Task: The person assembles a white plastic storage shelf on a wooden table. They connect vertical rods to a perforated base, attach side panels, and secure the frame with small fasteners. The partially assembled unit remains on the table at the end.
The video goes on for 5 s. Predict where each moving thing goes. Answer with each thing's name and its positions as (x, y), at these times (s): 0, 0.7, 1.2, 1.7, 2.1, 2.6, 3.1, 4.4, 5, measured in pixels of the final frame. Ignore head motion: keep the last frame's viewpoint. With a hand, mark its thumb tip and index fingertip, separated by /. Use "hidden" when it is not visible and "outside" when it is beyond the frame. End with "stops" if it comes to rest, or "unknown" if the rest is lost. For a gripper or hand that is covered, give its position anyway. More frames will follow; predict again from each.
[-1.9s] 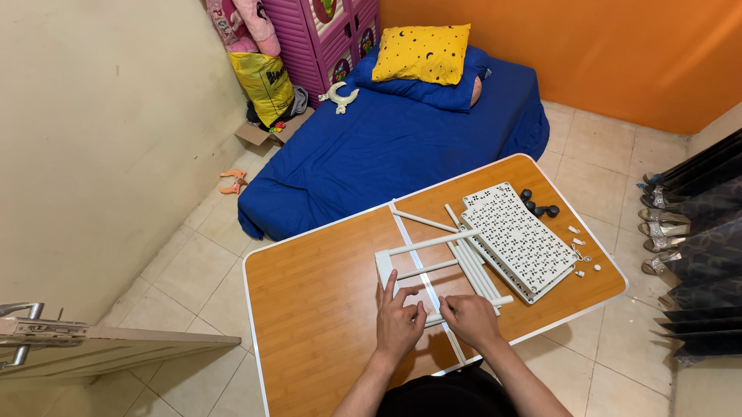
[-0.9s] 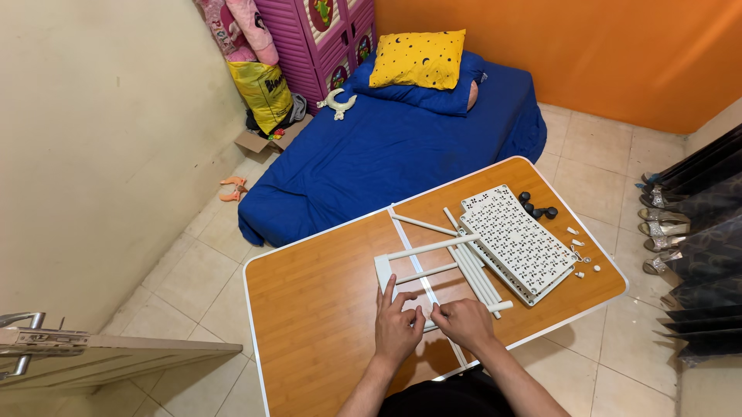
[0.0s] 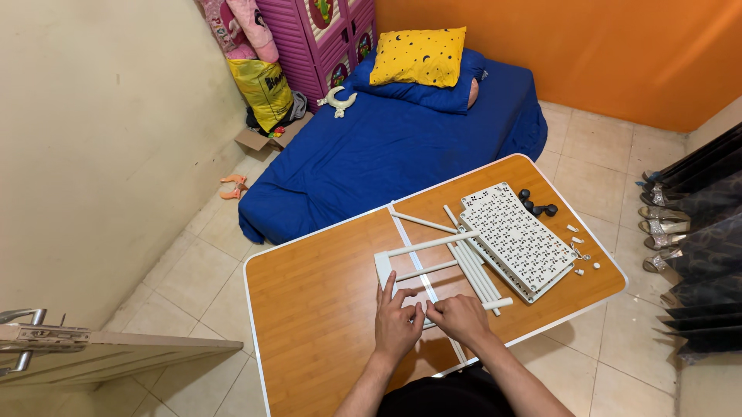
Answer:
white plastic rod: (464, 313) (464, 313) (467, 320) (464, 339) (464, 328) (468, 322) (490, 277) (482, 268) (482, 268)
white plastic rod: (432, 243) (432, 243) (432, 244) (427, 240) (428, 239) (425, 239) (422, 238) (421, 235) (390, 236)
white plastic rod: (465, 273) (465, 273) (465, 273) (465, 273) (465, 273) (465, 273) (465, 273) (482, 271) (472, 275)
white plastic rod: (471, 275) (471, 275) (471, 275) (471, 275) (471, 275) (471, 275) (471, 275) (492, 271) (482, 278)
left hand: (419, 304)/(417, 318) (418, 306)/(416, 319) (418, 305)/(416, 320) (417, 305)/(415, 318) (417, 304)/(415, 318) (417, 304)/(415, 315) (407, 304)/(410, 301) (403, 305)/(373, 281) (378, 314)/(350, 295)
right hand: (426, 303)/(440, 319) (435, 326)/(437, 316) (431, 332)/(436, 326) (433, 328)/(433, 334) (456, 329)/(455, 326) (501, 327)/(498, 327) (520, 314)/(513, 306) (508, 316)/(499, 308) (496, 321)/(476, 305)

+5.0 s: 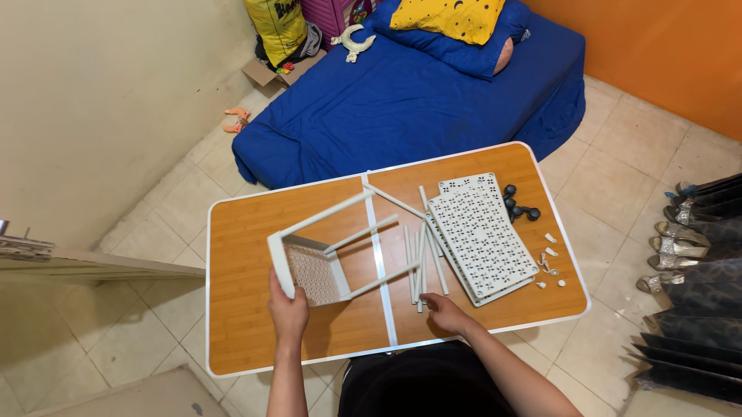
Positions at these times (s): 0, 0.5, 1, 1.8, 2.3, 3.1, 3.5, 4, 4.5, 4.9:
white perforated shelf tray with legs: (308, 271) (255, 279) (243, 283) (280, 283) (284, 282) (242, 282) (244, 328) (255, 324) stops
white plastic rod: (327, 213) (266, 220) (255, 224) (288, 246) (291, 304) (288, 286) (300, 288) (313, 288) (319, 289) (321, 291)
white plastic rod: (410, 265) (372, 269) stops
white plastic rod: (419, 271) (381, 263) (378, 271) stops
white plastic rod: (423, 263) (390, 260) (386, 270) stops
white plastic rod: (425, 257) (401, 256) (396, 265) stops
left hand: (296, 287)/(273, 264) (241, 296)/(217, 275) (225, 299)/(207, 274) (249, 313)/(242, 282) (244, 292)/(254, 296) (231, 301)/(230, 293) (245, 310)/(241, 290) (264, 311)/(246, 275) (267, 299)/(264, 269) (267, 299)/(259, 267)
right hand: (429, 312)/(416, 293) (393, 304)/(375, 290) (375, 311)/(370, 302) (389, 296)/(392, 293) (386, 302)/(384, 302) (306, 308)/(309, 299) (292, 306)/(290, 298) (269, 292)/(271, 282) (270, 287)/(279, 281) (272, 287)/(279, 284)

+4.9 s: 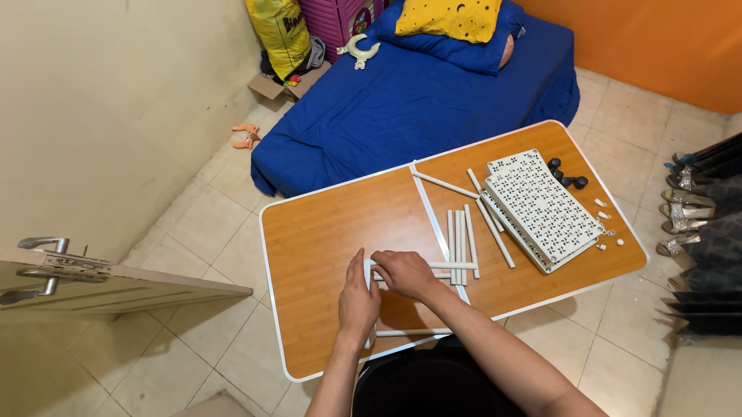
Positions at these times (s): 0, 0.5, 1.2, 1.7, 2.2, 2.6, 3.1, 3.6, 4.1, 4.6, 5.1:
left hand: (372, 279)/(359, 249) (372, 278)/(360, 247) (337, 266)/(306, 258) (331, 269)/(291, 263) (340, 268)/(311, 253) (373, 277)/(350, 255) (379, 283)/(357, 257) (355, 262)/(324, 243) (327, 259)/(288, 251) (349, 258)/(315, 241) (367, 264)/(349, 242)

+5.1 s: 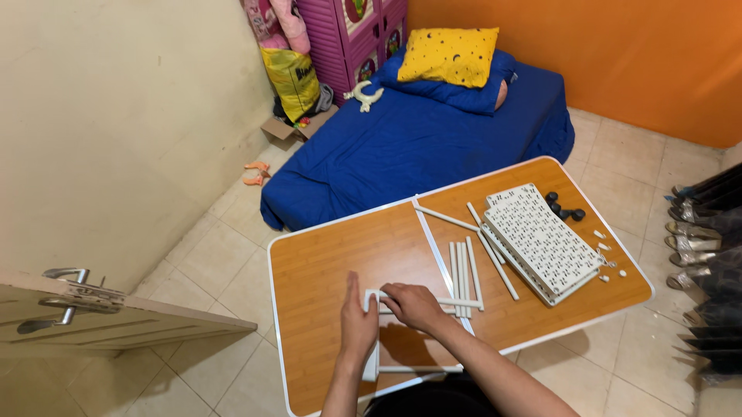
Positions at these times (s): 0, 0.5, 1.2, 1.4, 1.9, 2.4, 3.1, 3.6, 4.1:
left hand: (372, 293)/(354, 272) (378, 298)/(366, 276) (379, 295)/(375, 280) (380, 294)/(381, 287) (380, 294)/(380, 290) (380, 293)/(381, 289) (381, 293)/(381, 289) (381, 293)/(380, 289) (379, 293)/(374, 285)

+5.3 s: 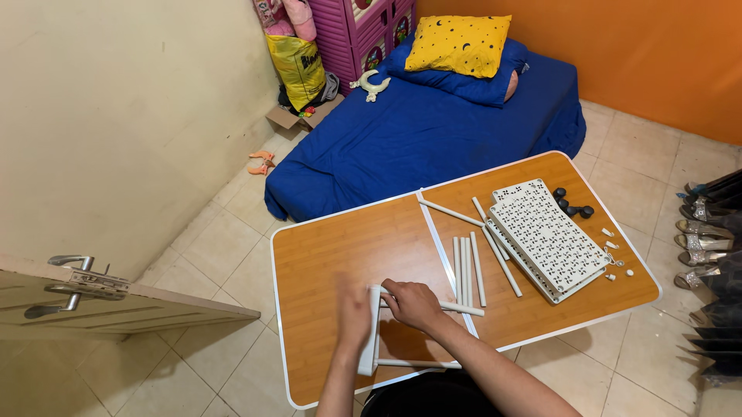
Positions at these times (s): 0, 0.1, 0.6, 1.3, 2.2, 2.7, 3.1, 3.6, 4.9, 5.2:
left hand: (368, 282)/(349, 267) (383, 296)/(365, 279) (364, 278)/(335, 266) (380, 291)/(353, 270) (371, 284)/(344, 270) (383, 292)/(360, 275) (386, 294)/(366, 272) (362, 278)/(330, 265) (377, 290)/(338, 269) (381, 290)/(364, 273)

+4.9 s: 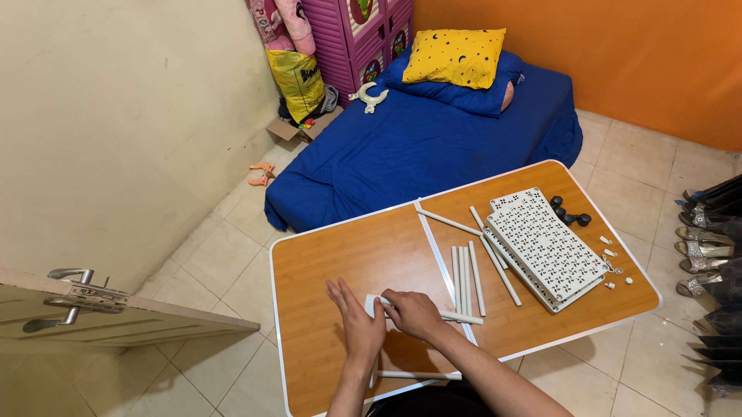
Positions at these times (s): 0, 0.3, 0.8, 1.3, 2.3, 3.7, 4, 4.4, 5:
white plastic rod: (431, 312) (431, 312) (429, 313) (430, 313) (431, 312) (431, 318) (431, 322) stops
left hand: (376, 300)/(338, 279) (381, 300)/(364, 283) (379, 302)/(367, 288) (376, 301)/(336, 280) (380, 297)/(365, 282) (376, 297)/(338, 279) (378, 299)/(344, 278) (377, 299)/(342, 279) (383, 301)/(372, 280)

